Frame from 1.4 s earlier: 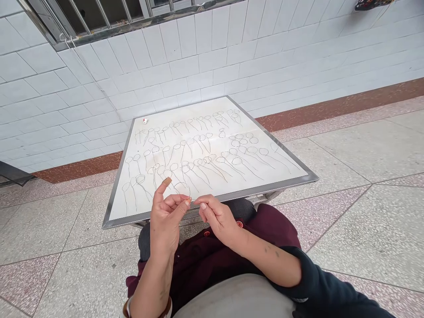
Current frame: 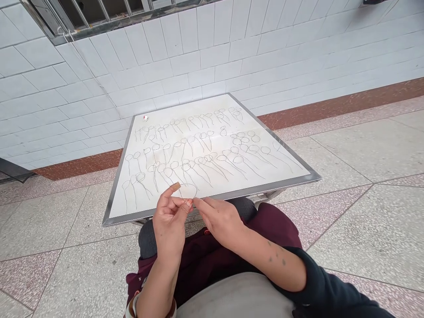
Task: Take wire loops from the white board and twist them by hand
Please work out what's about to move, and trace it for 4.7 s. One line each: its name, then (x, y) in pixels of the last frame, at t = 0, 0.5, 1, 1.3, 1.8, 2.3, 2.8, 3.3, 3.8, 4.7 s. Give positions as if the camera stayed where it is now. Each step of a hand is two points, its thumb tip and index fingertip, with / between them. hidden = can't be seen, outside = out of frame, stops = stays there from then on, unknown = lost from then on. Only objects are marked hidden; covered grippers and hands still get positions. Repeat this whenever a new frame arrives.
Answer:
thin wire loop with twisted tail: (189, 194) (188, 195) (190, 194) (190, 193) (181, 195) (174, 200) (164, 207) (178, 207) (182, 205) (199, 221)
left hand: (190, 200)/(178, 185) (186, 196)/(175, 184) (188, 197)/(176, 181) (188, 197)/(176, 181) (177, 195)/(165, 181) (171, 200)/(159, 186) (157, 198)/(141, 182) (172, 199)/(159, 182) (175, 203)/(161, 186) (197, 213)/(185, 189)
right hand: (200, 207)/(191, 207) (199, 207)/(191, 207) (199, 205)/(193, 210) (198, 205)/(191, 209) (194, 214)/(185, 213) (196, 223)/(184, 217) (210, 212)/(200, 214) (189, 226)/(186, 231) (190, 227)/(189, 235) (199, 203)/(196, 206)

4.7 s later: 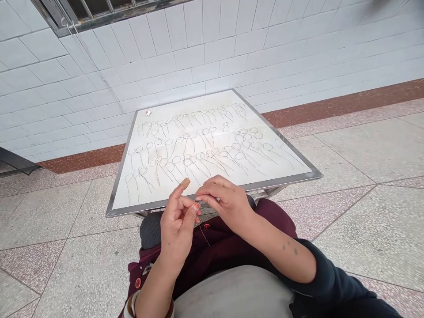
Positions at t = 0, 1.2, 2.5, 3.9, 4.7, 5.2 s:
thin wire loop with twisted tail: (199, 212) (197, 208) (193, 206) (193, 200) (182, 201) (196, 215)
left hand: (197, 204)/(186, 181) (197, 205)/(185, 183) (192, 206)/(180, 187) (192, 205)/(178, 186) (180, 201)/(168, 190) (195, 207)/(185, 193)
right hand: (200, 195)/(196, 197) (206, 190)/(199, 189) (202, 194)/(199, 191) (202, 192)/(201, 191) (190, 220)/(193, 229) (199, 202)/(196, 198)

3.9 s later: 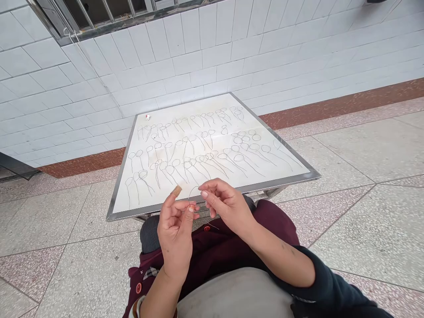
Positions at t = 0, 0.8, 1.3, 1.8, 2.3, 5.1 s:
thin wire loop with twisted tail: (193, 201) (182, 203) (197, 217) (198, 221) (204, 219) hidden
thin wire loop: (224, 130) (224, 130) (224, 130) (224, 130) (224, 130) (210, 128)
left hand: (192, 206)/(179, 189) (181, 203)/(168, 192) (195, 208)/(185, 195) (200, 210)/(190, 196) (205, 212)/(192, 196) (178, 213)/(174, 211)
right hand: (202, 194)/(201, 193) (190, 222)/(193, 231) (199, 204)/(196, 200) (203, 197)/(199, 200) (206, 192)/(203, 196) (214, 131)/(214, 131)

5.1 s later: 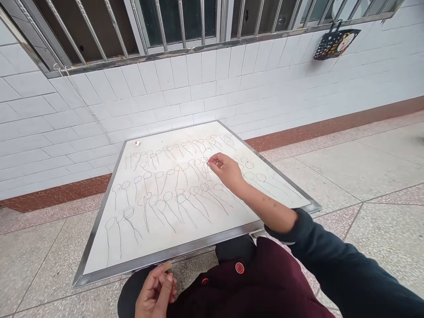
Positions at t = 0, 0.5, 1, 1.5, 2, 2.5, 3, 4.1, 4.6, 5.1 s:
thin wire loop: (207, 164) (190, 275) outside (176, 312) (180, 314) (187, 308) (192, 307) outside outside outside
left hand: (171, 274)/(167, 266) (185, 257)/(169, 232) (182, 284)/(167, 256) (184, 280)/(169, 255) (188, 281)/(175, 258) (186, 279)/(178, 259) (191, 279)/(177, 252) (196, 301)/(184, 264) (197, 310)/(188, 265) (200, 313)/(197, 265)
right hand: (209, 164)/(210, 164) (189, 247)/(191, 248) (185, 286)/(190, 284) (187, 281)/(190, 274) (189, 280)/(192, 274) (192, 276)/(197, 273) (193, 278)/(198, 277) (216, 266)/(198, 275) (213, 291)/(200, 291) (215, 291)/(204, 304)

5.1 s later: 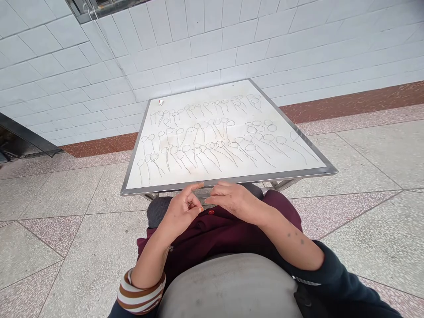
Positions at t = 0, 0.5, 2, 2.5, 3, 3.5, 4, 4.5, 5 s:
thin wire loop: (203, 202) (199, 184) (204, 193) (205, 194) (206, 192) (204, 191) (201, 193) stops
left hand: (203, 208)/(205, 185) (194, 190)/(183, 177) (203, 195)/(194, 184) (205, 197)/(194, 184) (206, 196)/(196, 183) (202, 195)/(191, 183) (200, 197)/(192, 185) (202, 198)/(193, 183) (203, 200)/(195, 185)
right hand: (216, 199)/(206, 205) (211, 190)/(206, 187) (206, 193)/(204, 186) (212, 187)/(206, 186) (211, 186)/(206, 186) (210, 186)/(208, 187) (210, 188)/(203, 190) (209, 186)/(201, 185) (202, 188)/(202, 191)

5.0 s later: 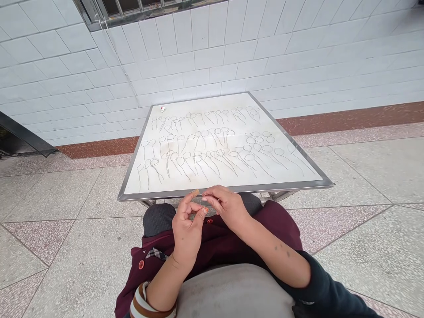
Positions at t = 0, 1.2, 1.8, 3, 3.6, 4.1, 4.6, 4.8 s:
thin wire loop: (201, 202) (206, 204) (221, 185) (205, 175) (180, 184) (182, 181) (177, 172) (190, 176)
left hand: (205, 209)/(197, 193) (209, 208)/(200, 192) (224, 192)/(212, 176) (203, 175)/(197, 163) (180, 187)/(172, 174) (178, 180)/(169, 169) (172, 171)/(159, 160) (189, 177)/(180, 162)
right hand: (204, 196)/(203, 199) (210, 194)/(206, 196) (229, 183)/(223, 181) (208, 186)/(207, 187) (191, 203)/(184, 200) (197, 205)/(196, 215) (219, 192)/(216, 203) (199, 183)/(195, 194)

